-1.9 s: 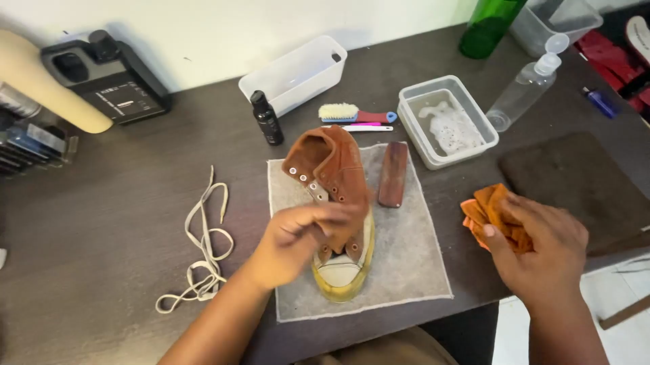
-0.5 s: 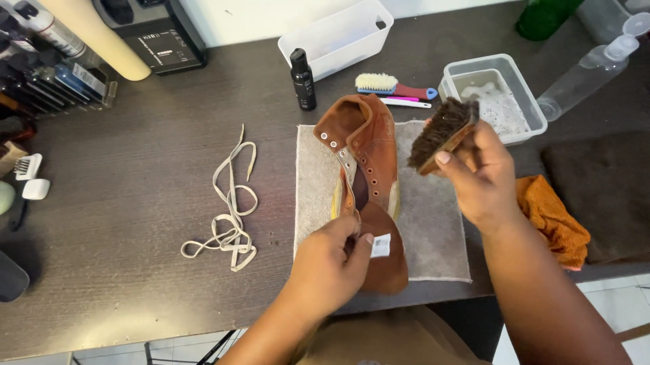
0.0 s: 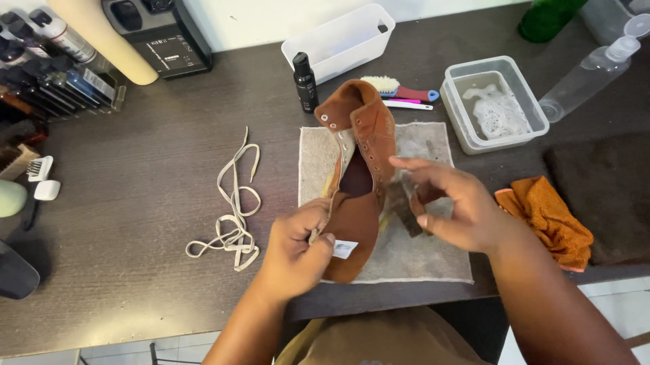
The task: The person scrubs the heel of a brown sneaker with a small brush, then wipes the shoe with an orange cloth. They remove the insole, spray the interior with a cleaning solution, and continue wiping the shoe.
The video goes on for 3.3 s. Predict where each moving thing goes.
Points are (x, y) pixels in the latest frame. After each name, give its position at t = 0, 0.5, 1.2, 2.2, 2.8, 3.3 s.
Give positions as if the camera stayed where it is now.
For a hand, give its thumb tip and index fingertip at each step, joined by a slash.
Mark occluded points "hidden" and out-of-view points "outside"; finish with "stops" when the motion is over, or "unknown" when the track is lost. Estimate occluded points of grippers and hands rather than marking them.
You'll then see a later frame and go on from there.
brown high-top sneaker: (362, 175) (357, 187) (347, 191) (356, 187) stops
wooden shoe brush with dark bristles: (409, 205) (382, 202) (364, 199) (348, 244) (341, 271) (373, 201)
left hand: (329, 233)/(311, 245) (340, 237)/(314, 260) (327, 253)/(337, 237) (320, 252)/(337, 229) stops
right hand: (418, 215)/(400, 189) (397, 210)/(381, 174) (354, 227)/(360, 178) (345, 296)/(336, 254) (343, 314)/(333, 292) (355, 251)/(359, 217)

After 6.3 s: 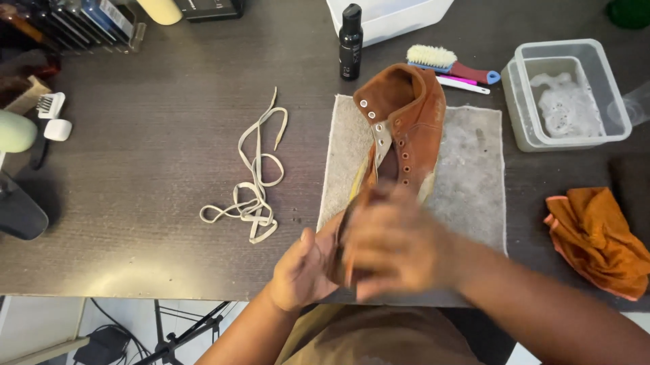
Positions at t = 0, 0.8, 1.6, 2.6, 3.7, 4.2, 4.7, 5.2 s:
wooden shoe brush with dark bristles: (361, 243) (365, 231) (363, 229) (358, 229) (360, 230) (363, 230) (363, 230) (369, 230)
orange cloth: (600, 239) (600, 239) (577, 192) (476, 277) (620, 220) stops
left hand: (309, 231)/(369, 208) (358, 261)/(370, 213) (356, 255)/(366, 210) (353, 256)/(360, 210) (355, 257)/(361, 208) stops
right hand: (360, 286)/(348, 256) (437, 266)/(440, 214) (570, 214)/(593, 177) (478, 307)/(490, 263) (471, 249)/(474, 222) (498, 246)/(508, 209) (419, 244)/(438, 187) (429, 243)/(440, 191)

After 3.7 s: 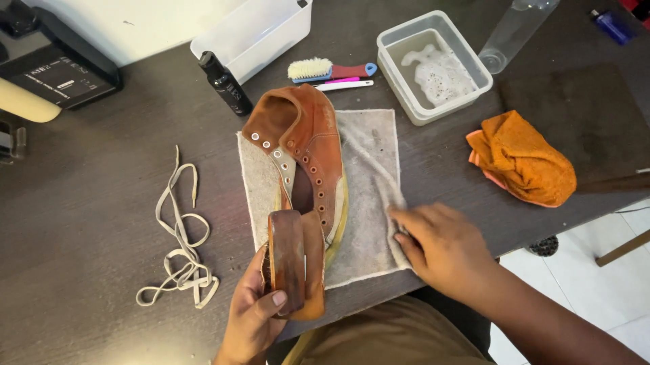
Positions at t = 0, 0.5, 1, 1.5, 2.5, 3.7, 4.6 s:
brown high-top sneaker: (306, 189) (302, 189) (302, 189) (299, 189) (277, 195) (266, 198) (281, 194)
wooden shoe brush with dark bristles: (285, 262) (286, 262) (286, 262) (289, 261) (284, 283) (296, 219) (284, 296)
left hand: (283, 293)/(284, 238) (281, 293)/(288, 240) (283, 293)/(286, 238) (281, 294)/(289, 237) (244, 315)/(285, 237) (216, 325)/(285, 231) (218, 322)/(280, 235)
right hand: (398, 236)/(393, 211) (415, 228)/(412, 191) (352, 250)/(349, 191) (354, 249)/(346, 196) (295, 334)/(264, 256) (281, 277)/(267, 221) (282, 342)/(268, 292)

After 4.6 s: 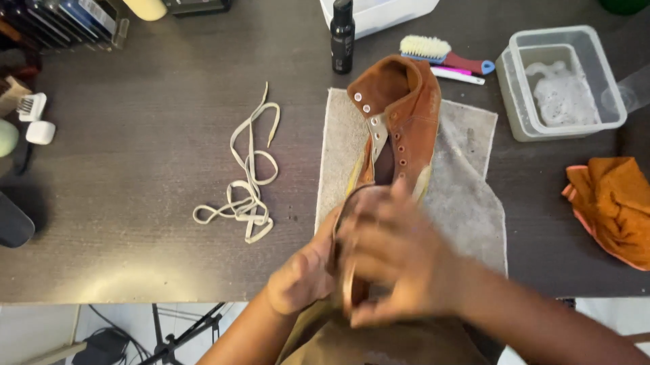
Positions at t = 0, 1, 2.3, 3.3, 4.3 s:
wooden shoe brush with dark bristles: (361, 262) (372, 260) (379, 276) (373, 277) (367, 277)
left hand: (304, 263)/(362, 203) (352, 301)/(368, 200) (344, 252)/(360, 209) stops
right hand: (347, 304)/(347, 253) (365, 297)/(363, 258) (369, 311)/(365, 269) (365, 317)/(358, 269) (363, 323)/(357, 260)

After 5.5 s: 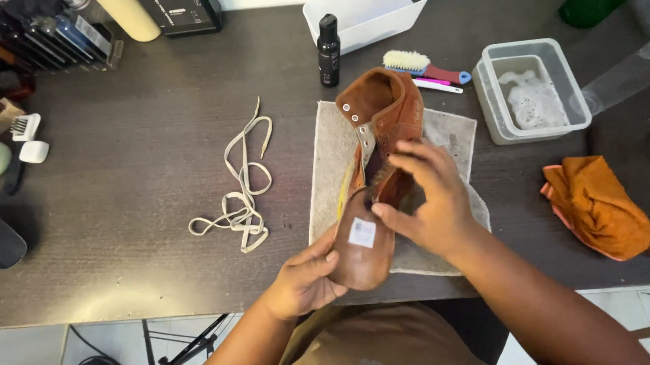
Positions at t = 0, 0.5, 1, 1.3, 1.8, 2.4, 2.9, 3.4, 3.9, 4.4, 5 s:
wooden shoe brush with dark bristles: (395, 185) (357, 272) (389, 185) (386, 192) (354, 271) (373, 229) (374, 226) (375, 234) (370, 257) (371, 226) (385, 186)
left hand: (337, 259)/(360, 213) (328, 246)/(362, 221) (315, 242)/(372, 220) (309, 238)/(369, 218) (308, 240)/(364, 239) (316, 245)/(367, 215) (315, 247)/(363, 214) (321, 252)/(369, 203) (317, 255)/(369, 210) (316, 254)/(366, 213) (319, 258)/(369, 216)
right hand: (364, 230)/(378, 187) (353, 319)/(345, 253) (359, 234)/(362, 192) (358, 247)/(362, 198) (349, 312)/(334, 257) (364, 254)/(360, 205) (368, 273)/(357, 219) (369, 266)/(366, 219) (368, 296)/(355, 249) (359, 270)/(361, 213) (359, 241)/(363, 191)

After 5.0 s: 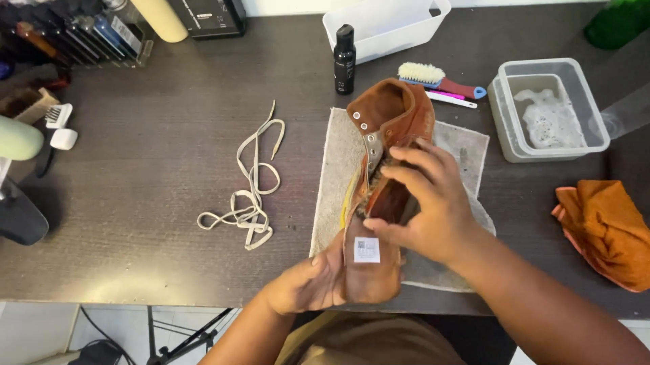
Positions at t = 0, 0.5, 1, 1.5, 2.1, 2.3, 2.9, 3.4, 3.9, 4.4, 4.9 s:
wooden shoe brush with dark bristles: (391, 195) (361, 268) (395, 198) (365, 270) (367, 261) (396, 197) (380, 215) (375, 227) (365, 271) (388, 211) (360, 297)
left hand: (321, 260)/(374, 224) (321, 258)/(370, 248) (321, 265)/(374, 213) (321, 264)/(378, 213) (325, 261)/(376, 218) (321, 260)/(374, 217) (318, 260)/(380, 220) (321, 246)/(378, 212) (315, 258)/(362, 232) (316, 263)/(371, 215) (313, 272)/(368, 225)
right hand: (362, 247)/(369, 198) (351, 312)/(338, 257) (368, 250)/(380, 194) (361, 314)/(348, 254) (353, 305)/(350, 243) (366, 244)/(375, 199) (359, 252)/(368, 212) (356, 261)/(365, 210) (351, 309)/(346, 264) (363, 250)/(374, 209) (357, 335)/(345, 297)

